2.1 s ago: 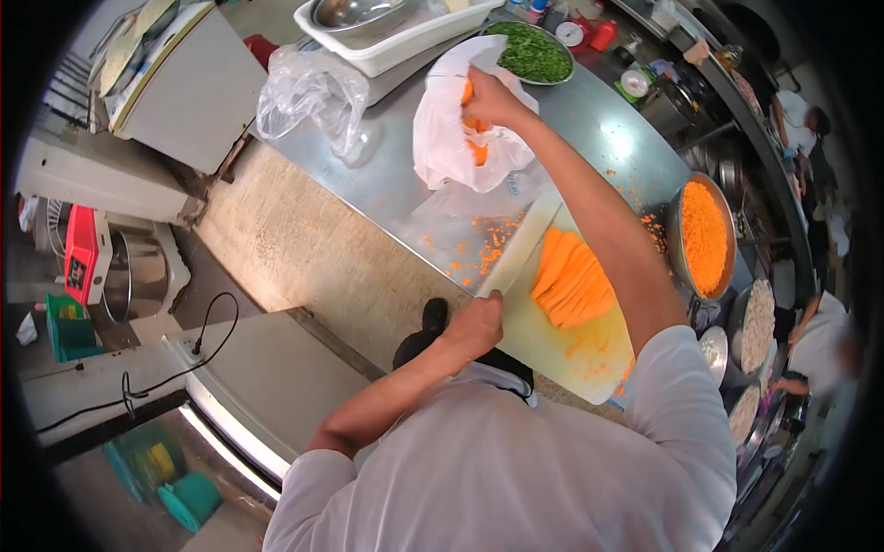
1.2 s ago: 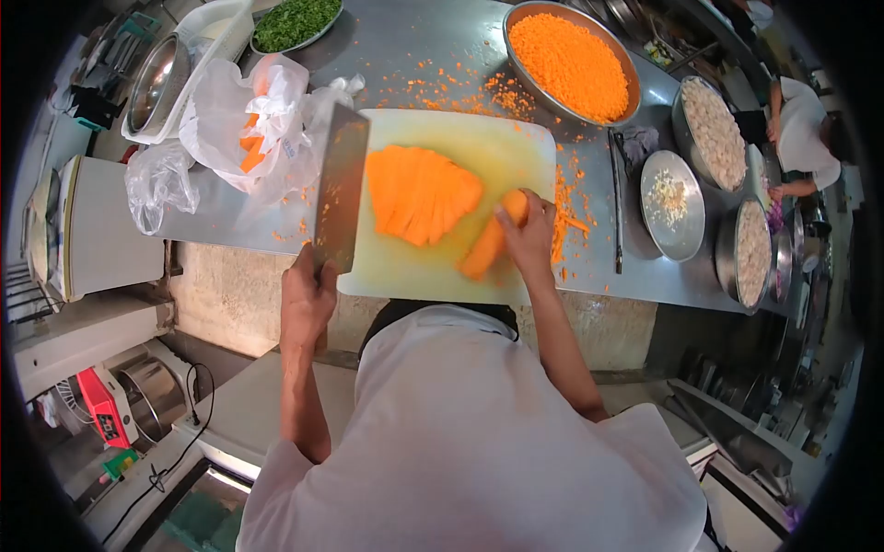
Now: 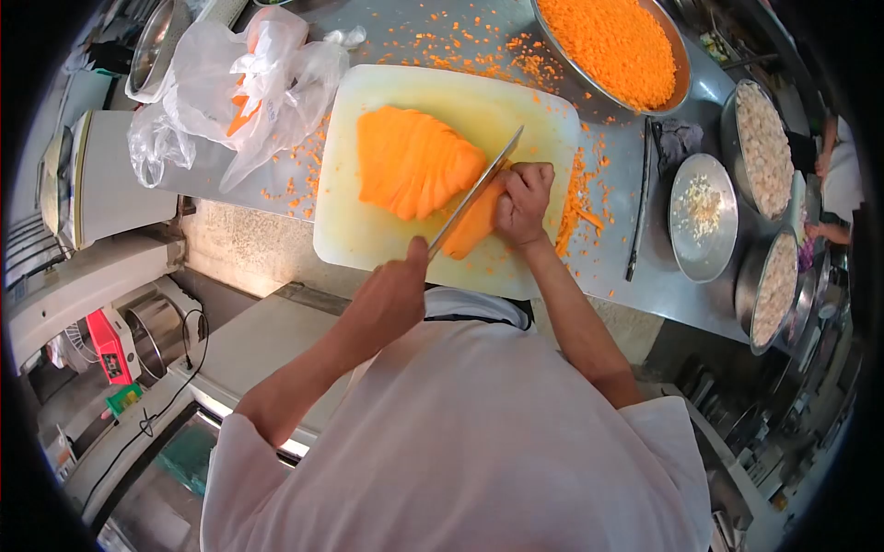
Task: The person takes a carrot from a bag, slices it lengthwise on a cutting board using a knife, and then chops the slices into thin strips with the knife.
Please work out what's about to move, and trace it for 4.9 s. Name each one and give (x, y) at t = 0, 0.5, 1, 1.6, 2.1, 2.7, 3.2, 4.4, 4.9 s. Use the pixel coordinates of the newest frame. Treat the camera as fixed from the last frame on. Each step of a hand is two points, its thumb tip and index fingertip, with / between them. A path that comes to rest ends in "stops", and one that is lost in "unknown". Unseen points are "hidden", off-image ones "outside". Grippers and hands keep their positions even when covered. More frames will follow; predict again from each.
steel cleaver: (477, 190) (466, 207) (486, 183) (501, 173) (470, 195) (466, 194) (475, 209) (496, 186) (477, 215)
left hand: (410, 277)/(415, 250) (392, 303)/(400, 275) (420, 269)/(426, 243) (440, 248)/(448, 224) (419, 256)/(417, 236) (415, 260)/(414, 239) (404, 281)/(404, 266) (442, 253)/(447, 231) (407, 303)/(412, 277)
right hand: (505, 190)/(500, 176) (506, 189)/(501, 175) (508, 190)/(504, 178) (509, 187)/(507, 178) (497, 193)/(526, 169) (502, 183)/(521, 162) (520, 196)/(517, 187) stops

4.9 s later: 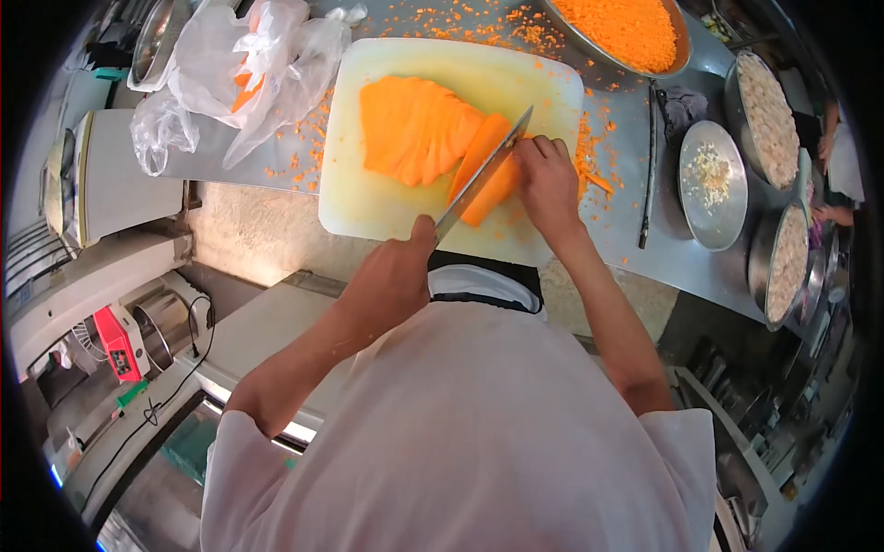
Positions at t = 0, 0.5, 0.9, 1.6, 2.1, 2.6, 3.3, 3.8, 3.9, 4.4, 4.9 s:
steel cleaver: (485, 171) (512, 139) (492, 171) (499, 167) (495, 174) (517, 148) (515, 157) (557, 131) (545, 146) (550, 146) (527, 175)
large peeled carrot: (493, 184) (498, 181) (496, 183) (498, 184) (500, 185) (501, 180) (501, 181) (552, 151) (533, 170) (525, 181) (514, 191)
left hand: (415, 265)/(419, 236) (454, 203)/(460, 181) (422, 265)/(429, 240) (433, 255)/(436, 231) (423, 275)/(427, 246) (454, 231)/(461, 207) (445, 239)/(450, 220) (495, 204)/(500, 181) (481, 222)/(485, 200) (491, 215)/(497, 193) (448, 265)/(459, 238)
right hand: (524, 155)/(521, 150) (527, 157)/(521, 147) (527, 158)/(524, 153) (529, 161)/(526, 154) (533, 155)/(531, 151) (537, 165)/(532, 151) (534, 160)/(533, 152) (559, 165)/(560, 159) (559, 157)/(560, 154) (546, 163)/(547, 160) (550, 167)/(549, 158)

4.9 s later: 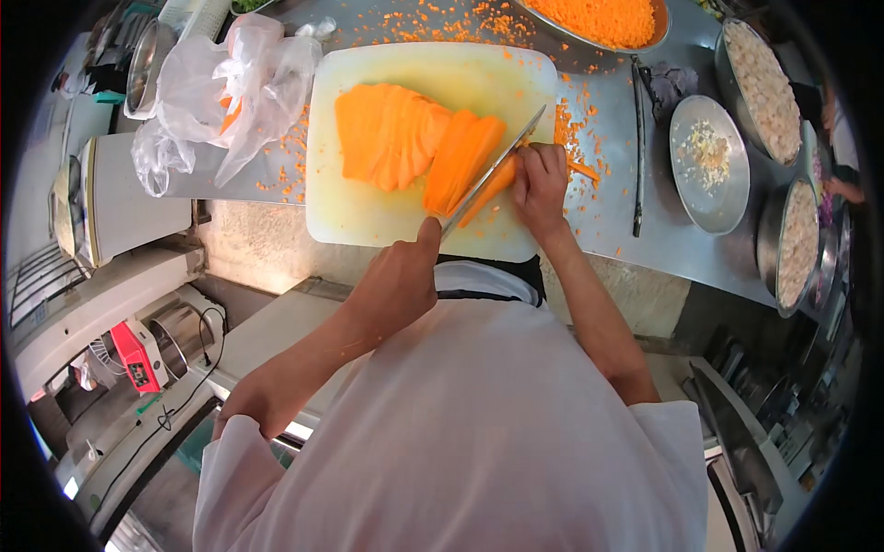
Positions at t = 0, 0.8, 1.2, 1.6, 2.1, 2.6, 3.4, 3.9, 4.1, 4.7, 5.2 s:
steel cleaver: (493, 170) (514, 152) (502, 164) (525, 137) (516, 159) (505, 170) (514, 158) (517, 163) (523, 161) (355, 116) (284, 139)
large peeled carrot: (488, 186) (496, 172) (492, 170) (493, 158) (490, 164) (486, 164) (482, 159) (483, 161) (482, 157) (452, 165) (447, 167)
left hand: (419, 267)/(427, 239) (453, 231)/(458, 207) (427, 248)/(430, 228) (462, 205)/(469, 182) (439, 233)/(446, 214) (423, 243)/(430, 224) (433, 233)/(440, 210) (430, 234)/(438, 214) (441, 228)/(452, 206) (332, 200)/(332, 182) (277, 211)/(274, 201)
right hand: (523, 159)/(521, 149) (524, 159)/(524, 152) (524, 159)/(524, 154) (526, 157)/(527, 153) (529, 157)/(530, 154) (533, 156)/(533, 153) (540, 154)/(540, 156) (539, 157)/(540, 159) (540, 157)/(540, 158) (500, 144)/(511, 113) (420, 159)/(445, 108)

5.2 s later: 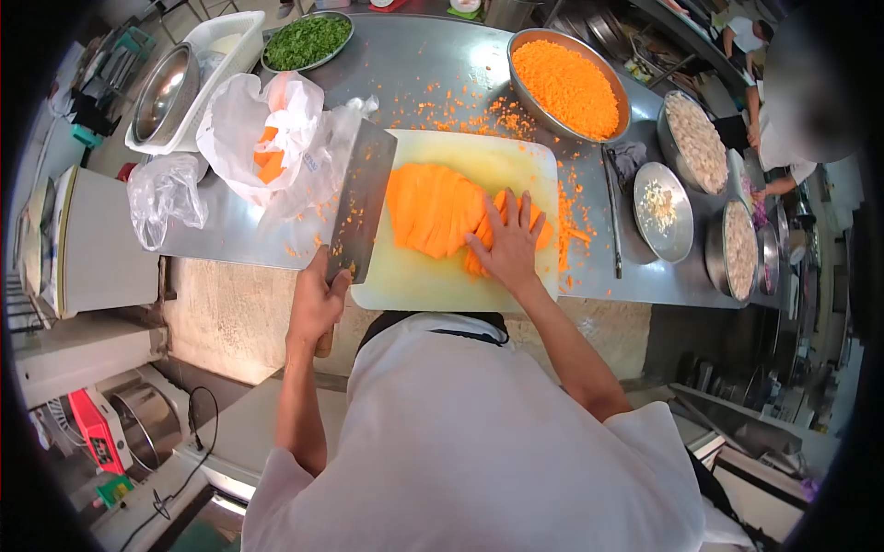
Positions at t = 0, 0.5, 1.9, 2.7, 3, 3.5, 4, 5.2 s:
steel cleaver: (360, 200) (364, 205) (361, 206) (392, 162) (394, 162) (396, 171) (396, 174) (387, 171)
left hand: (348, 270)/(342, 260) (348, 261)/(343, 248) (375, 270)/(365, 256) (391, 229)/(387, 221) (390, 227)/(386, 221) (387, 235)/(385, 231) (390, 246)/(387, 240) (381, 241)/(377, 236)
right hand: (469, 231)/(491, 190) (473, 232)/(495, 193) (394, 204)/(393, 178) (415, 190)/(398, 175) (416, 192)/(398, 175) (415, 190)/(401, 176) (414, 189)/(401, 173) (419, 190)/(411, 181)

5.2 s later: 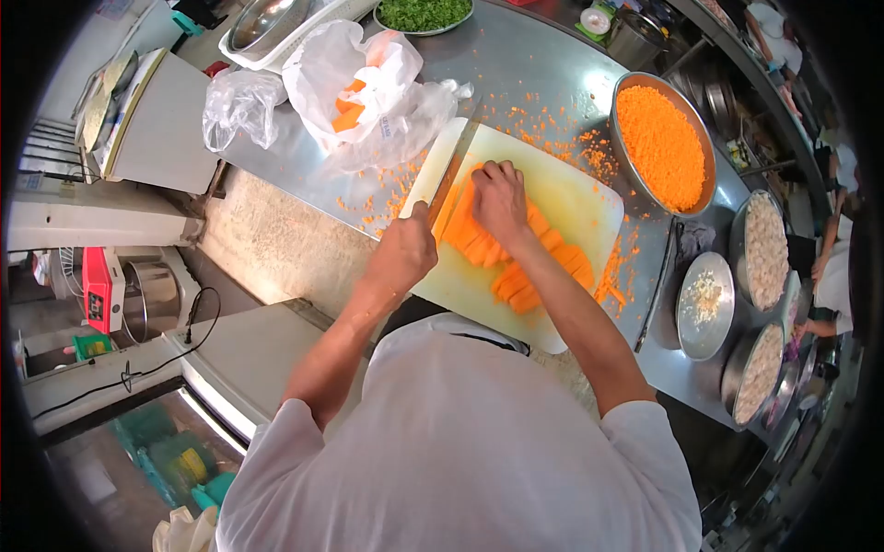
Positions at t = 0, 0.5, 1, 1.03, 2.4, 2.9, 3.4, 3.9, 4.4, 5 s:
steel cleaver: (454, 163) (459, 154) (463, 170) (464, 167) (472, 174) (476, 168) (477, 171) (483, 170) stops
left hand: (424, 227)/(422, 220) (434, 213)/(431, 205) (434, 231)/(431, 223) (435, 229)/(433, 222) (439, 232)/(439, 219) (444, 233)/(443, 225) (447, 226)/(446, 217) (450, 229)/(450, 218) stops
right hand: (482, 191)/(477, 179) (483, 191)/(478, 178) (481, 194)/(478, 177) (481, 194)/(478, 177) (483, 186)/(480, 171) (483, 195)/(483, 179) (493, 188)/(489, 182) (491, 188)/(489, 174) (491, 185)/(489, 172) (499, 191)/(496, 181)

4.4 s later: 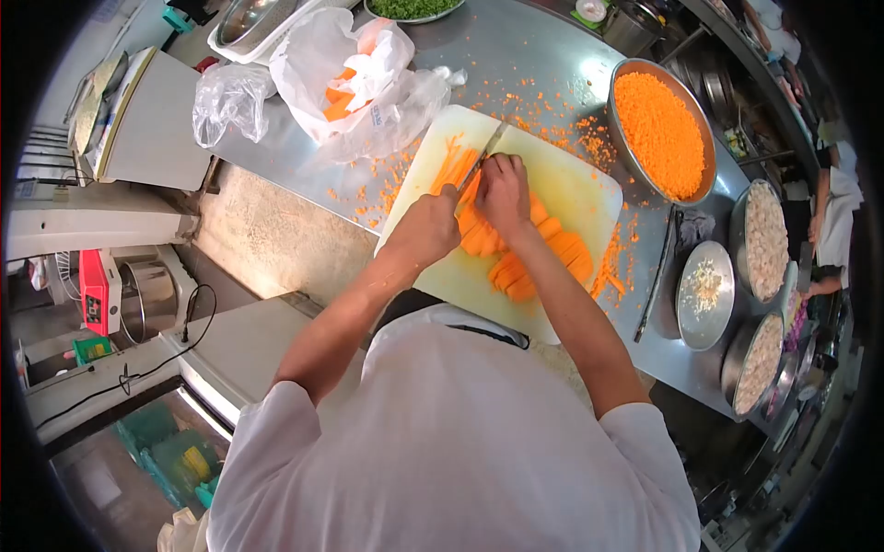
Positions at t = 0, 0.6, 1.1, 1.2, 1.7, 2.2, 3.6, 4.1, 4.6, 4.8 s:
steel cleaver: (481, 160) (480, 160) (480, 173) (485, 175) (485, 171) (488, 177) (488, 189) (495, 179) (499, 177) (496, 186)
left hand: (446, 211)/(446, 204) (449, 216)/(448, 205) (438, 240)/(438, 229) (445, 240)/(444, 230) (441, 239)/(441, 228) (446, 245)/(446, 234) (443, 258)/(445, 238) (455, 241)/(455, 229) (458, 246)/(457, 236) (453, 254)/(453, 244)
right hand: (486, 174)/(484, 160) (494, 179)/(491, 169) (496, 176)/(493, 159) (497, 180)/(494, 161) (497, 179)/(496, 162) (501, 183)/(500, 167) (505, 185)/(504, 172) stops

